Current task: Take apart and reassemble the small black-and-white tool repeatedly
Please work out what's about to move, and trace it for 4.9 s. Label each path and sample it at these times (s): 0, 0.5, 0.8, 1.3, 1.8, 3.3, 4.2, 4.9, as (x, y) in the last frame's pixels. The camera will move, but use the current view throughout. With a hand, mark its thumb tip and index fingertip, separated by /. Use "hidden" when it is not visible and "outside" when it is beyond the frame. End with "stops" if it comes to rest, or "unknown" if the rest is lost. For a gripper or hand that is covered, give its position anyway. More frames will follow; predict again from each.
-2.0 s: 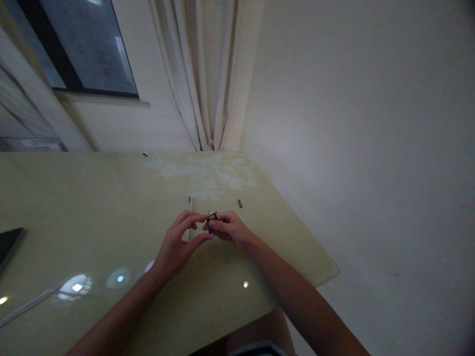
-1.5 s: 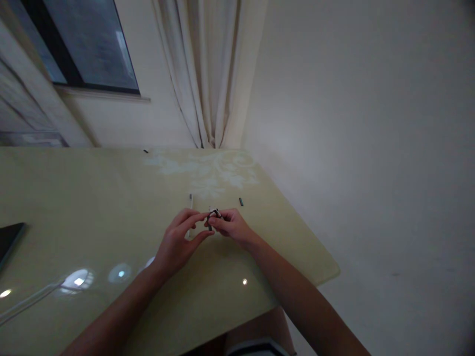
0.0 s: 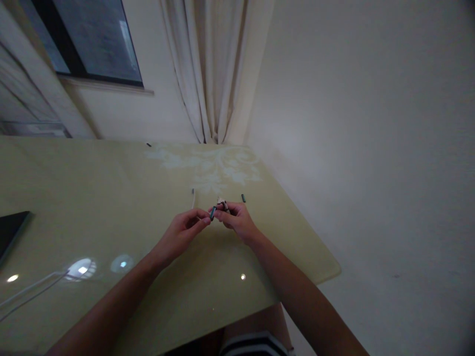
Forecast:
black-and-silver razor handle: (226, 209) (225, 216) (226, 219) (226, 214) (226, 215) (256, 191) hidden (256, 202)
razor blade cartridge: (212, 214) (208, 216) (209, 218) (204, 209) (204, 210) (247, 185) hidden (250, 189)
razor blade cartridge: (243, 198) (243, 198) (243, 198) (243, 198) (243, 198) (243, 198) hidden (218, 212)
white toothbrush with dark bristles: (194, 203) (194, 203) (194, 203) (194, 203) (194, 203) (194, 208) (253, 187) (248, 194)
left hand: (213, 218)/(211, 223) (208, 213)/(210, 226) (210, 219)/(213, 223) (204, 216)/(207, 203) (205, 217)/(206, 202) (196, 210)/(186, 218) (231, 195)/(228, 203) (217, 217)/(211, 209)
right hand: (213, 213)/(209, 211) (207, 221)/(211, 219) (208, 222)/(208, 217) (215, 215)/(210, 212) (214, 216)/(208, 212) (248, 189)/(249, 192) (241, 182)/(236, 193) (228, 190)/(228, 198)

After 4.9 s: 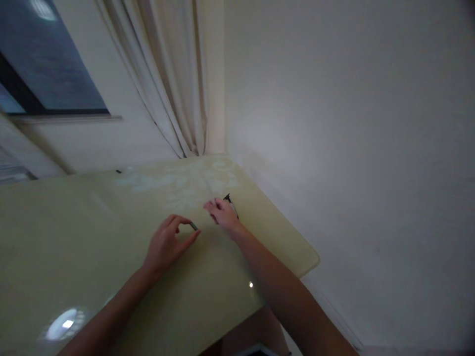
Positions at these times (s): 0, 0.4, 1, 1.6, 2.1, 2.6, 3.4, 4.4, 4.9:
razor blade cartridge: (194, 226) (175, 233) (180, 233) (184, 240) (166, 229) stops
white toothbrush with dark bristles: (216, 203) (190, 217) (196, 216) (191, 220) (193, 224) (193, 225) stops
left hand: (198, 231)/(191, 224) (185, 236)/(177, 228) (190, 239)/(186, 229) (193, 242)/(191, 228) (180, 231)/(170, 222) (180, 232)/(173, 220) stops
right hand: (204, 201)/(207, 209) (184, 228)/(192, 236) (188, 227)/(193, 233) (185, 232)/(189, 236) (192, 220)/(190, 237) (192, 221)/(191, 237) (190, 224)/(189, 242) (191, 226)/(195, 248) (191, 225)/(197, 246)

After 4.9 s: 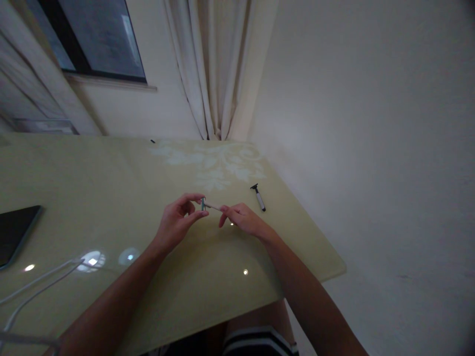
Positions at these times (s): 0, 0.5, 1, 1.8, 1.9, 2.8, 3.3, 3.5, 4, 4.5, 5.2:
razor blade cartridge: (203, 205) (204, 208) (202, 208) (202, 208) (202, 210) (200, 206) (203, 210) (203, 209) (196, 204) (230, 201) (239, 194)
white toothbrush with dark bristles: (220, 210) (223, 208) (221, 213) (225, 209) (222, 217) (228, 206) (221, 214) (225, 209) (226, 208) (254, 199) (276, 192)
left hand: (208, 211)/(203, 198) (207, 214)/(204, 201) (205, 214)/(203, 200) (206, 216)/(204, 203) (206, 217)/(204, 203) (205, 214)/(203, 201) (207, 216)/(205, 202) (207, 217)/(205, 203) (200, 211)/(197, 199) (232, 206)/(225, 196) (243, 198)/(238, 193)
right hand: (220, 207)/(219, 227) (220, 206)/(222, 227) (217, 208)/(223, 232) (217, 208)/(230, 224) (216, 209)/(230, 226) (222, 202)/(232, 219) (218, 209)/(229, 226) stops

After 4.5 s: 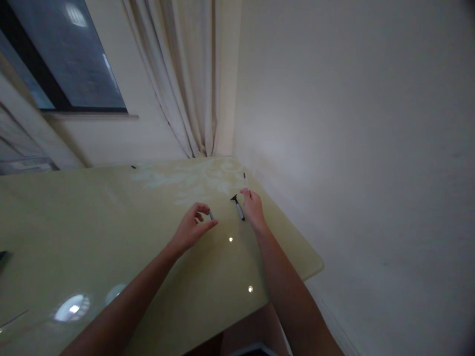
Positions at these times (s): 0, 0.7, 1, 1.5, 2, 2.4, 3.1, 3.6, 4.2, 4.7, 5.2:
black-and-silver razor handle: (240, 209) (240, 209) (240, 209) (240, 209) (238, 205) (237, 204) (236, 203) (172, 225) (166, 225) (163, 224) (171, 218)
razor blade cartridge: (234, 198) (234, 198) (234, 198) (234, 198) (233, 197) (233, 197) (231, 194) (164, 211) (161, 211) (156, 213) (166, 202)
razor blade cartridge: (212, 216) (224, 207) (225, 207) (225, 208) (225, 207) (226, 207) (151, 225) (138, 227) (134, 229) (126, 233) (126, 233)
white toothbrush with dark bristles: (223, 211) (250, 201) (251, 202) (249, 201) (247, 201) (245, 200) (245, 200) (245, 200) (216, 207) (187, 214) (173, 219)
left hand: (215, 220)/(208, 211) (228, 210)/(223, 206) (229, 210)/(225, 205) (229, 210)/(225, 205) (228, 211)/(224, 206) (229, 211)/(225, 207) (160, 225)/(156, 223) (148, 228)/(145, 225) (144, 230)/(140, 225) (169, 226)/(158, 239) (172, 226)/(167, 237)

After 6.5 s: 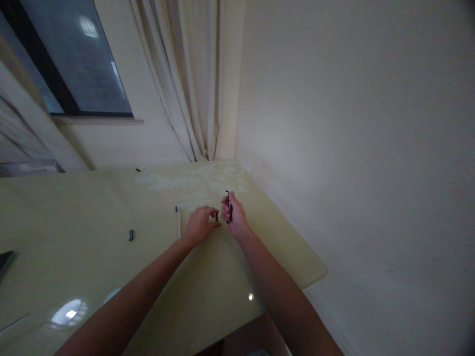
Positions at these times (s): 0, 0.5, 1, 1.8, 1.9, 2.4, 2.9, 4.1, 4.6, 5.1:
black-and-silver razor handle: (229, 207) (230, 208) (226, 213) (208, 223) (207, 225) stops
razor blade cartridge: (131, 235) (134, 231) (137, 226) (187, 225) (184, 226) (182, 226) (180, 226) (180, 229) stops
left hand: (218, 223)/(218, 214) (155, 226)/(150, 216) (143, 231)/(141, 226) (187, 228)/(188, 222) (187, 226)/(190, 233) (186, 229)/(193, 226) (184, 231)/(188, 217) (186, 236)/(188, 221) stops
right hand: (231, 188)/(224, 202) (231, 190)/(224, 202) (220, 197)/(218, 209) (188, 231)/(192, 232) (188, 231)/(194, 232) (191, 233)/(191, 224) (191, 229)/(195, 229) stops

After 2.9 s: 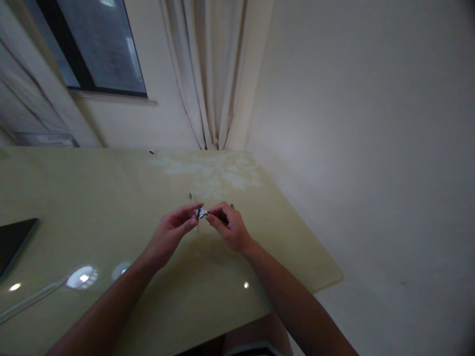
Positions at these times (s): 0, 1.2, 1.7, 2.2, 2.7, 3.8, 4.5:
black-and-silver razor handle: (217, 216) (217, 219) (217, 218) (219, 217) (252, 194) (247, 212) (247, 212)
razor blade cartridge: (232, 206) (232, 206) (232, 206) (232, 206) (232, 206) (232, 206) (206, 216)
razor blade cartridge: (198, 214) (198, 216) (199, 216) (200, 217) (239, 187) (240, 198) (240, 198)
white toothbrush with dark bristles: (193, 203) (193, 203) (193, 203) (193, 203) (193, 203) hidden (213, 204)
left hand: (199, 218)/(202, 205) (200, 223)/(203, 209) (202, 225)/(202, 208) (202, 225)/(203, 209) (198, 218)/(187, 227) (231, 206)/(226, 203) (206, 222)/(200, 211)
right hand: (206, 217)/(209, 217) (206, 222)/(209, 224) (206, 221)/(210, 221) (206, 220)/(210, 221) (242, 190)/(241, 194) unknown

